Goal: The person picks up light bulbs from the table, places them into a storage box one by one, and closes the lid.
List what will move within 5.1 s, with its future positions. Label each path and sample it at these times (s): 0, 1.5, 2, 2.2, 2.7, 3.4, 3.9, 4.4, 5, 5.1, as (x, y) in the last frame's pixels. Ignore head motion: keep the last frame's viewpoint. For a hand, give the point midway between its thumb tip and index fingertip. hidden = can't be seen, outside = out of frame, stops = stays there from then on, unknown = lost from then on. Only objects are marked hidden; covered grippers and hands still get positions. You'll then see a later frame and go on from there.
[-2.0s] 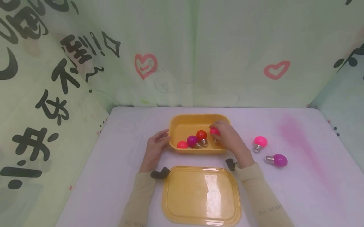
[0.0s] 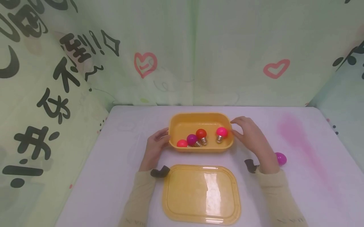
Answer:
pink light bulb: hidden (258, 141) (258, 138) (254, 136) (246, 130) (230, 125) (219, 127) (214, 128) (210, 130) (211, 130)
right hand: (236, 127) (257, 138) (257, 137) (253, 134) (244, 129) (229, 124) (220, 125) (215, 126) stops

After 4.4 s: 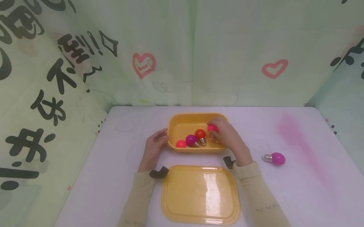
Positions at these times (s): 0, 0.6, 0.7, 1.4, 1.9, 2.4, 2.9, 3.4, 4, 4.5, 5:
purple light bulb: (275, 158) (275, 158) (275, 158) (275, 158) (275, 158) (275, 158) (275, 158) (275, 158) (277, 157) (277, 155) (267, 146)
right hand: (213, 128) (211, 129) (211, 130) (217, 131) (230, 132) (247, 134) (261, 138) (270, 144) (276, 153) (273, 155) (264, 147)

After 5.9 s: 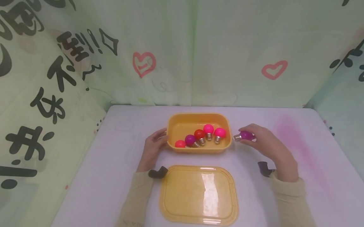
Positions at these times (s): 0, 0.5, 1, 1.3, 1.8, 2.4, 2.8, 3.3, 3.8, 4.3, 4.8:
purple light bulb: (245, 136) (231, 133) (217, 131) (209, 130) (198, 131) (185, 133) (181, 134) (180, 133) (180, 134) (179, 131) (176, 128)
right hand: (243, 138) (230, 135) (217, 133) (210, 131) (200, 131) (188, 133) (184, 133) (182, 133) (182, 134) (184, 132) (189, 131)

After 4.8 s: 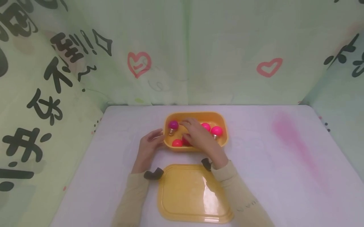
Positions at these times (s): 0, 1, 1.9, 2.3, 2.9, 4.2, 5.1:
yellow plastic box lid: (196, 193) (196, 193) (196, 193) (196, 193) (196, 193) (195, 187) (195, 178)
left hand: (169, 132) (166, 142) (163, 152) (163, 158) (164, 165) (166, 170) (165, 162)
right hand: (186, 129) (203, 137) (226, 147) (231, 155) (229, 167) (230, 168) (232, 160)

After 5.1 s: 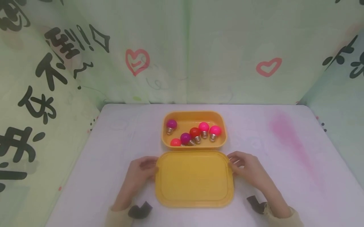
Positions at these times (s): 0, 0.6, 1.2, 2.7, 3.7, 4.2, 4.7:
yellow plastic box lid: (195, 178) (192, 170) (191, 158) (192, 130) (194, 127) stops
left hand: (163, 162) (160, 153) (158, 145) (154, 124) (159, 125) (161, 128) (164, 131)
right hand: (231, 160) (231, 154) (230, 144) (236, 126) stops

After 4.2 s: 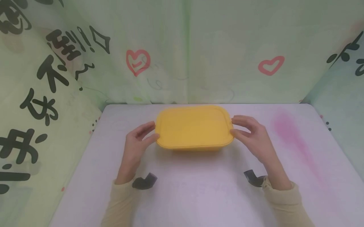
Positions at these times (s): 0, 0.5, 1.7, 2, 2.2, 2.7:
left hand: (162, 129) (165, 132) (167, 130) (167, 128) stops

